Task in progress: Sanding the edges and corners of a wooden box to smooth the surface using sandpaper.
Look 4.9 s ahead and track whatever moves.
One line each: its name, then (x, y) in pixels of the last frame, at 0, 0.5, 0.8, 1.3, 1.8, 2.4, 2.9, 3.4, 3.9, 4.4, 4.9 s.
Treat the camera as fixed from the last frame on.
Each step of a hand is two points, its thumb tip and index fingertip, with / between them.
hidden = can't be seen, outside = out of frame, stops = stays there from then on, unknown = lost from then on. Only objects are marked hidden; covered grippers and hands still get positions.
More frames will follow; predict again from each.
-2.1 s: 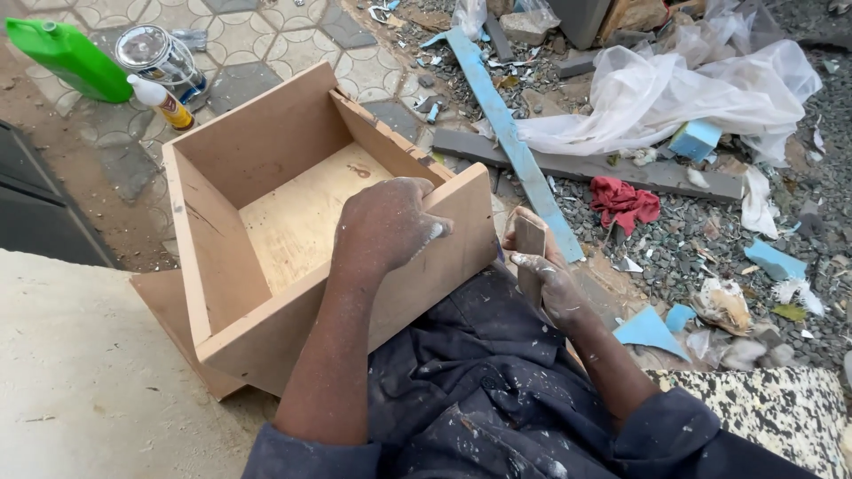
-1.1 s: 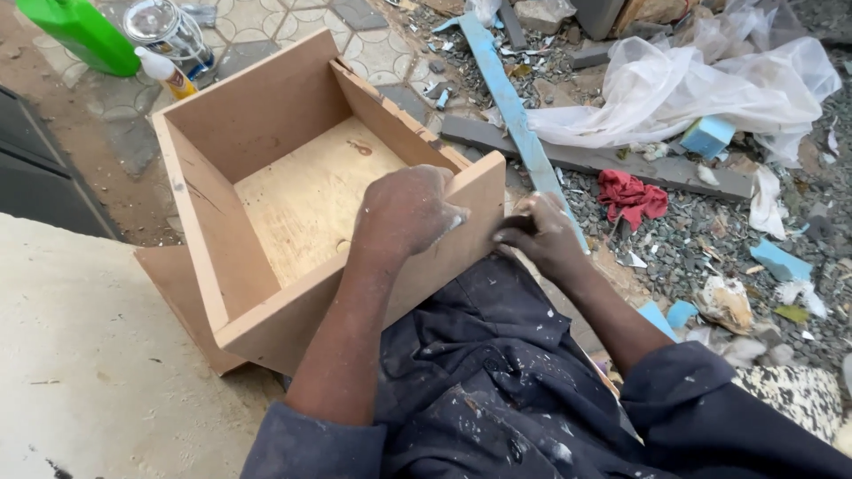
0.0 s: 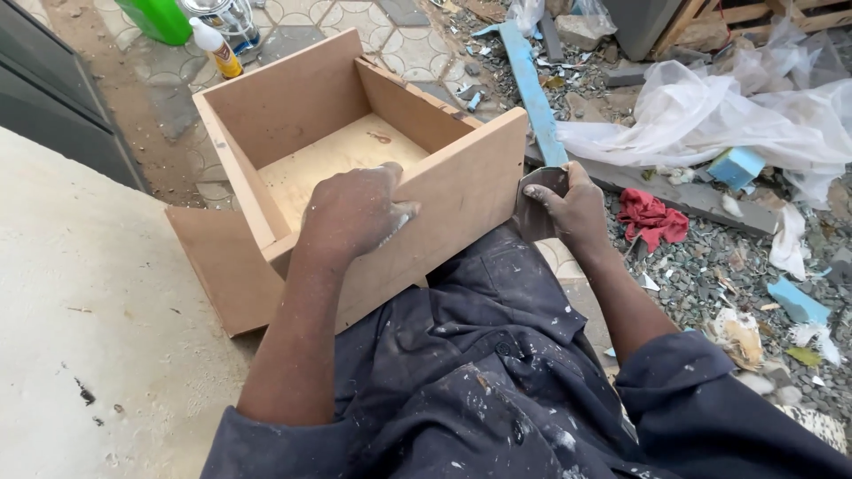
open wooden drawer box: (357, 180) (360, 173) (358, 167) (352, 169) (367, 164) (338, 171) (348, 168) (336, 165) (334, 163) (343, 165) (335, 162)
folded dark sandpaper: (539, 204) (516, 192) (518, 189) (514, 189) (514, 185) (508, 191) (487, 236) (490, 222) (482, 227) (478, 230) (459, 255)
left hand: (401, 206)/(392, 192) (408, 199)/(400, 185) (406, 205)/(405, 187) (410, 201)/(405, 189) (351, 221)/(347, 203) (460, 201)/(441, 214) (451, 229)/(431, 220) (452, 217)/(428, 219) (454, 213)/(433, 212) (450, 211)/(432, 213) (446, 165)/(427, 194)
right hand: (524, 190)/(550, 181) (501, 208)/(499, 199) (510, 205)/(506, 192) (513, 191)/(507, 189) (502, 188)/(506, 181) (512, 185)/(506, 186) (483, 232)/(480, 248) (486, 212)/(481, 217) (479, 220)/(470, 224) (474, 226)/(464, 229) (451, 283)/(456, 236)

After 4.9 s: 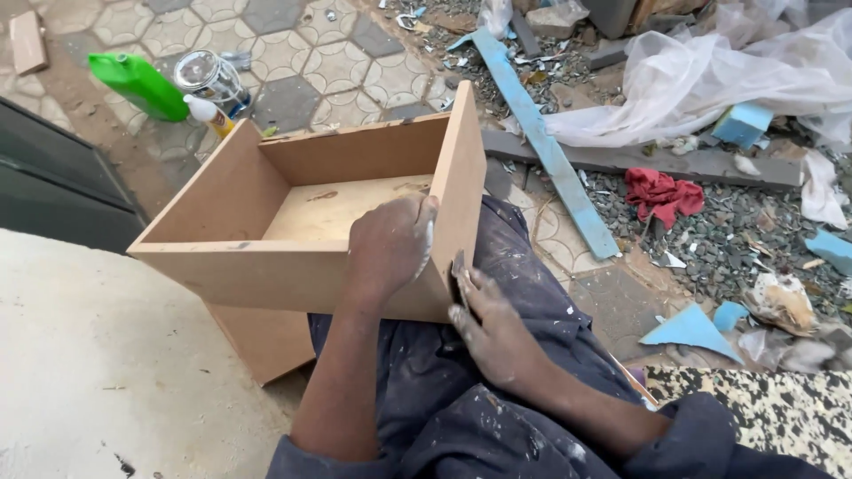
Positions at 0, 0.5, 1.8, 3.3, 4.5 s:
folded dark sandpaper: (459, 282) (437, 262) (481, 244) (473, 238) (473, 229)
left hand: (428, 202)/(418, 230) (425, 197)/(430, 195) (436, 242)/(427, 248) (440, 251)/(417, 250) (432, 250)/(411, 250)
right hand: (455, 311)/(454, 263) (404, 326)/(452, 229) (479, 246)/(476, 240) (468, 245)/(467, 251) (462, 242)/(467, 252)

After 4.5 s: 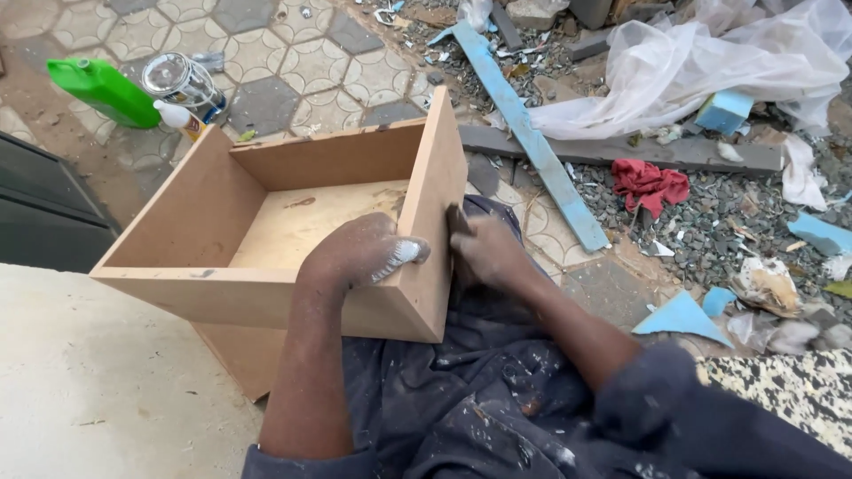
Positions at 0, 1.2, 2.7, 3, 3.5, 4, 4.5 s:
open wooden drawer box: (301, 229) (301, 236) (297, 242) (295, 243) stops
folded dark sandpaper: (458, 233) (466, 244) (476, 258) (467, 267) (469, 264) (469, 270) (473, 270)
left hand: (416, 260)/(395, 259) (415, 232)/(401, 245) (414, 219)/(407, 234) (423, 234)/(413, 238) (423, 235)/(414, 225) (422, 237)/(412, 229) (423, 242)/(410, 232)
right hand: (448, 247)/(453, 257) (455, 244)/(457, 240) (474, 244)/(473, 238) (466, 248)/(462, 259) stops

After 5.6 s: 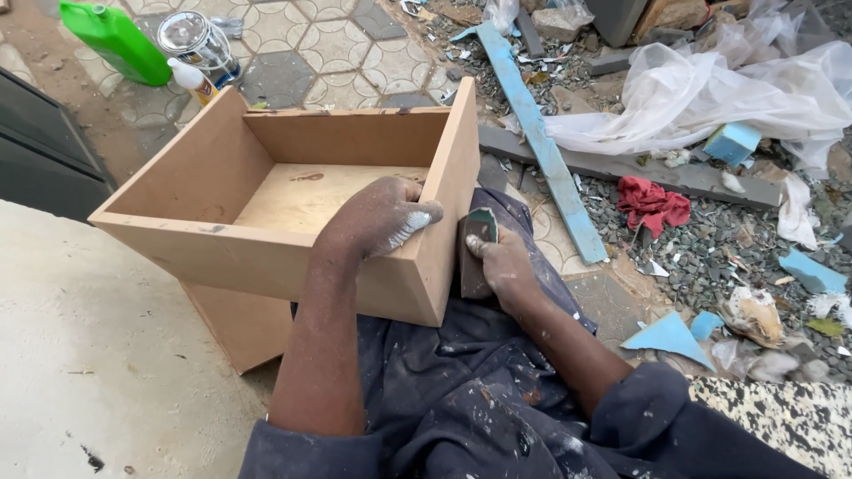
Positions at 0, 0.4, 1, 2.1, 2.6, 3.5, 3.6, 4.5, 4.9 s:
open wooden drawer box: (304, 202) (305, 201) (305, 199) (309, 199) (306, 206) (299, 214) stops
folded dark sandpaper: (475, 254) (471, 255) (469, 251) (467, 253) (436, 298) (430, 294) (417, 288) (404, 264) (409, 272)
left hand: (440, 211)/(422, 228) (441, 212)/(422, 230) (435, 210)/(424, 227) (438, 196)/(419, 228) (420, 187)/(420, 191) (419, 190)/(423, 177) (414, 192)/(418, 175) (387, 155)/(398, 167) (361, 150)/(397, 173)
right hand: (467, 241)/(465, 239) (458, 238)/(456, 244) (460, 237)/(455, 249) (464, 237)/(462, 252) (427, 321)/(423, 273) (424, 324)/(432, 269) (407, 326)/(412, 259) (430, 286)/(398, 240) (427, 276)/(389, 255)

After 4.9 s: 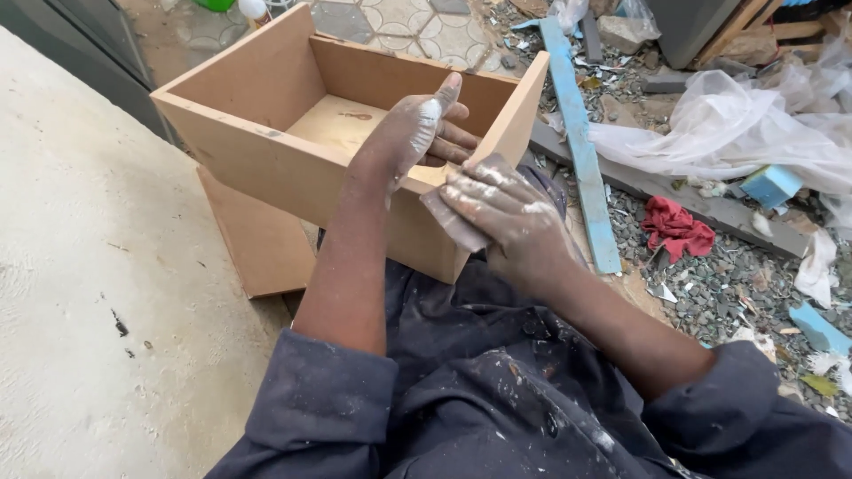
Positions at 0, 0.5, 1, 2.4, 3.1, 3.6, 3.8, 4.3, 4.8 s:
open wooden drawer box: (359, 137) (355, 136) (355, 133) (363, 143) (392, 144) (395, 142) (397, 144) (414, 153) (418, 144)
folded dark sandpaper: (459, 216) (490, 168) (489, 181) (544, 106) (490, 202) (511, 157) (559, 96) (575, 117) (585, 140)
left hand: (448, 76)/(466, 117) (470, 102)/(462, 129) (465, 112)/(466, 132) (441, 143)/(428, 182) (449, 221)/(453, 218) (441, 222)/(455, 198) (433, 214)/(436, 187) (403, 203)/(399, 202) (500, 191)/(492, 162)
right hand: (475, 225)/(444, 193) (497, 165)/(488, 152) (495, 175)/(478, 159) (565, 105)/(530, 103) (476, 219)/(462, 183) (518, 147)/(495, 136) (573, 111)/(550, 78) (589, 163)/(565, 119) (583, 165)/(582, 137)

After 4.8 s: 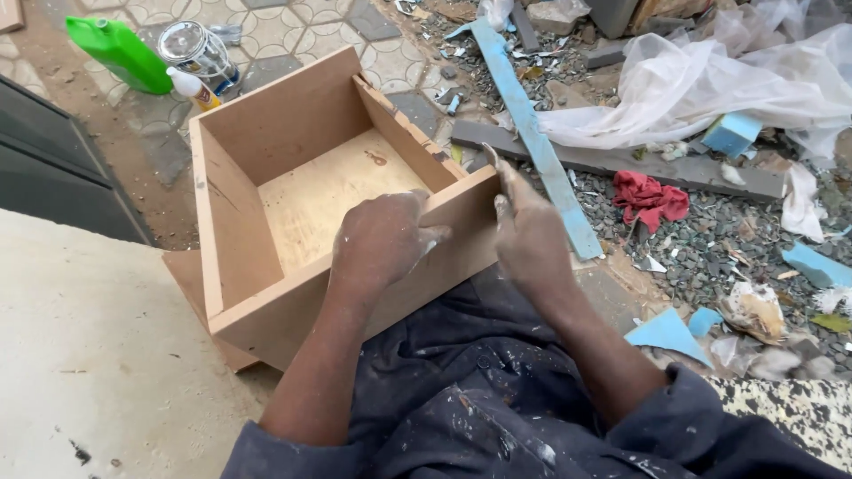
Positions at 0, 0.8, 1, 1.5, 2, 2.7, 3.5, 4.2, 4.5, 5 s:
folded dark sandpaper: (497, 168) (505, 175) (514, 223) (526, 197) (561, 190) (497, 222) (516, 212) (509, 194) (509, 194) (515, 225)
left hand: (431, 235)/(419, 206) (431, 228)/(421, 225) (431, 229)/(425, 229) (430, 235)/(424, 232) (435, 232)/(423, 228) (441, 231)/(421, 224) (441, 238)/(418, 235) (440, 240)/(417, 226) stops
right hand: (499, 193)/(495, 164) (493, 191)/(511, 165) (499, 240)/(500, 223) (519, 208)/(517, 204) (556, 183)/(566, 159) (486, 226)/(481, 188) (511, 207)/(502, 193) (504, 203)/(497, 198) (509, 206)/(501, 202) (501, 243)/(500, 241)

